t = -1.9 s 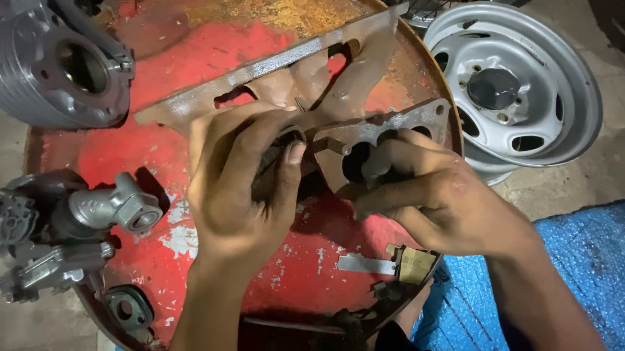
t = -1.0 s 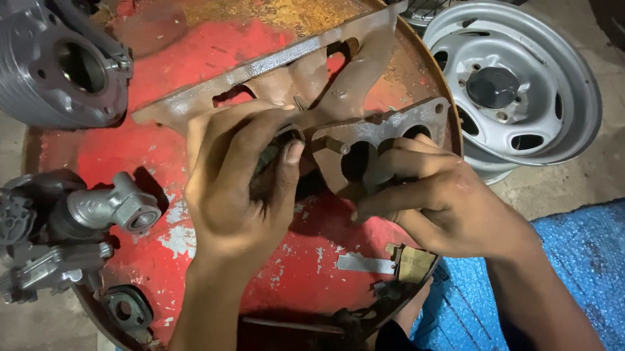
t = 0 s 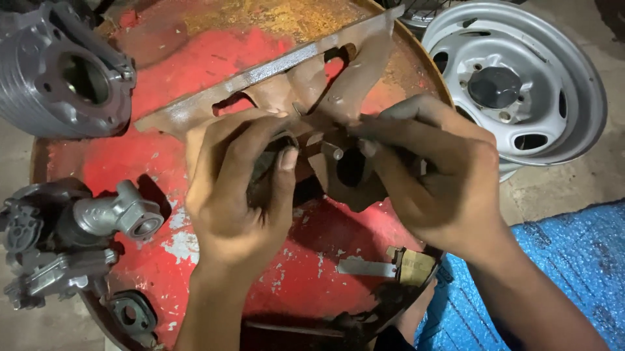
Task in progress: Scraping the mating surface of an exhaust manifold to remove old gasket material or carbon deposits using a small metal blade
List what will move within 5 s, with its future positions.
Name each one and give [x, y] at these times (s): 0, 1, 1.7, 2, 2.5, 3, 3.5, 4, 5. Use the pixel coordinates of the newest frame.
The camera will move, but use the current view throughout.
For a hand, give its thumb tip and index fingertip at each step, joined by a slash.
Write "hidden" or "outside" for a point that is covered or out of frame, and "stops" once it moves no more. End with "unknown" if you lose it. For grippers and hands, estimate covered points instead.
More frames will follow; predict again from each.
small metal scraper blade: hidden hidden hidden hidden hidden hidden hidden [327, 163] [333, 183]
left hand: [286, 146]/[280, 120] [300, 157]/[283, 121] [301, 160]/[283, 123] [310, 171]/[293, 136] [318, 178]/[282, 129] [308, 176]/[279, 119] [281, 65]/[293, 69] [307, 153]/[292, 170] [314, 203]/[304, 222]
right hand: [368, 140]/[358, 124] [366, 158]/[358, 149] [367, 165]/[365, 155] [370, 167]/[364, 153] [373, 173]/[364, 155] [381, 179]/[357, 173] [374, 164]/[363, 150] [363, 169]/[361, 156] [376, 183]/[355, 174]

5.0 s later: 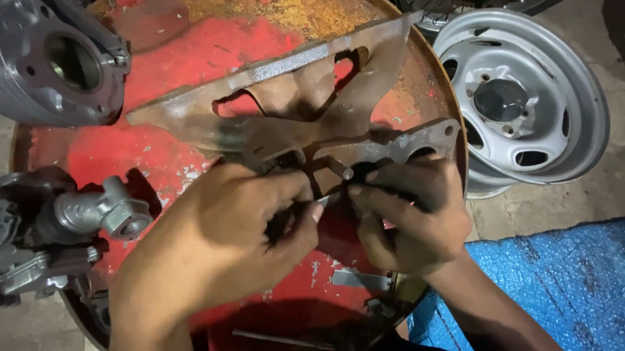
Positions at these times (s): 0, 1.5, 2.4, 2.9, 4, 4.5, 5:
left hand: [308, 218]/[296, 237] [324, 214]/[317, 239] [316, 197]/[319, 205] [310, 214]/[317, 206] [313, 206]/[314, 189] [314, 223]/[308, 196] [315, 204]/[320, 188]
right hand: [375, 204]/[354, 193] [354, 194]/[357, 198] [367, 188]/[347, 193] [360, 192]/[354, 193] [365, 197]/[356, 194] [367, 203]/[353, 200] [375, 192]/[358, 194]

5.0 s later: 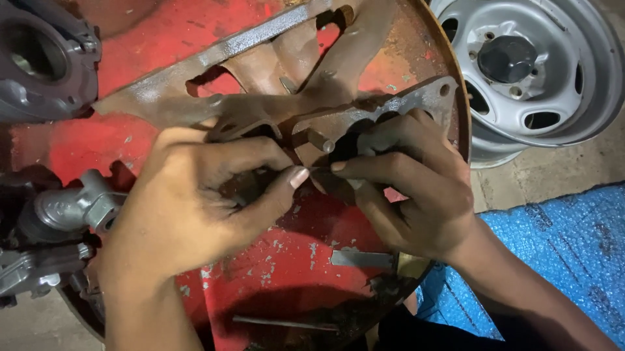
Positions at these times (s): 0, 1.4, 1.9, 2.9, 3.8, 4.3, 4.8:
small metal scraper blade: [316, 168] [314, 170] [313, 170] [320, 182] [314, 171] [319, 173] [325, 187]
left hand: [295, 181]/[300, 164] [295, 182]/[295, 169] [294, 187]/[293, 168] [300, 210]/[298, 189] [292, 191]/[292, 168] [293, 205]/[287, 179] [308, 218]/[311, 195]
right hand: [361, 164]/[342, 167] [366, 165]/[339, 171] [376, 167]/[340, 167] [361, 177]/[345, 181] [364, 167]/[341, 172] [365, 174]/[347, 171] [367, 186]/[353, 189]

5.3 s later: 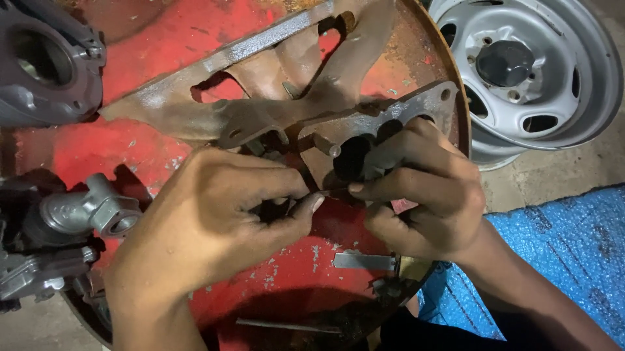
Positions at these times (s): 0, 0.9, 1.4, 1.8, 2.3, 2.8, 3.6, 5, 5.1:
small metal scraper blade: [333, 191] [332, 198] [316, 164] [315, 154] [311, 156] [315, 164] hidden [301, 168] [301, 166]
left hand: [322, 214]/[309, 219] [311, 227]/[304, 190] [303, 179]/[293, 154] [285, 168]/[288, 148] [292, 175]/[289, 169] [287, 176]/[284, 169] [319, 186]/[304, 195] [305, 178]/[295, 204] [307, 181]/[282, 211]
right hand: [374, 187]/[362, 192] [376, 197]/[358, 198] [349, 177]/[353, 159] [371, 157]/[349, 153] [351, 155]/[347, 164] [356, 161]/[346, 171] [331, 229]/[337, 232] [383, 175]/[375, 116] [382, 174]/[374, 115]

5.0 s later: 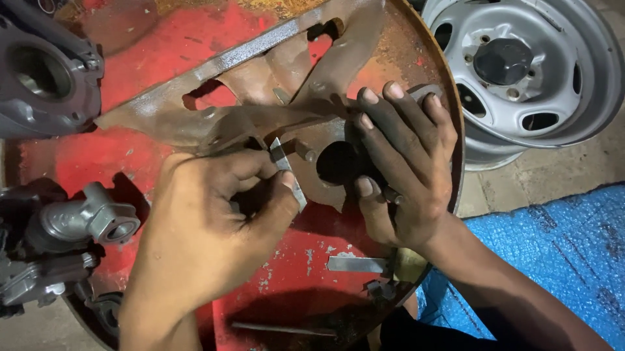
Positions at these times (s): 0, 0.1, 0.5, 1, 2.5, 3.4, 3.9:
left hand: [291, 186]/[283, 211] [293, 188]/[269, 218] [285, 195]/[279, 215] [286, 184]/[264, 225] stops

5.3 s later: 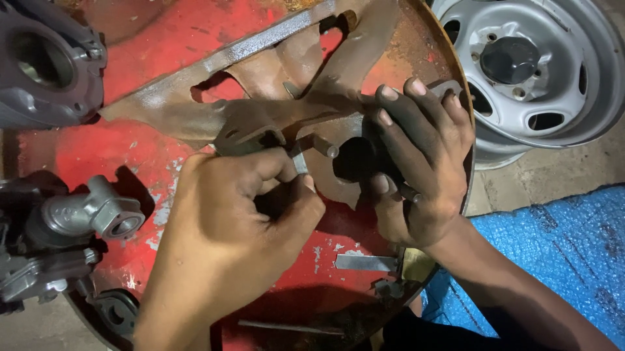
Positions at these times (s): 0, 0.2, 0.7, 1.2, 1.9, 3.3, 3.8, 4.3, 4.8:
small metal scraper blade: [302, 169] [301, 169] [298, 161] [296, 157] [293, 165] [288, 163] [293, 159] [304, 160] hidden
left hand: [312, 185]/[274, 233] [312, 196]/[298, 226] [310, 184]/[292, 217] [309, 182]/[293, 215] [306, 186]/[288, 217] [279, 192]/[269, 214] [281, 174]/[283, 152] [298, 187]/[291, 150] [296, 187]/[282, 179]

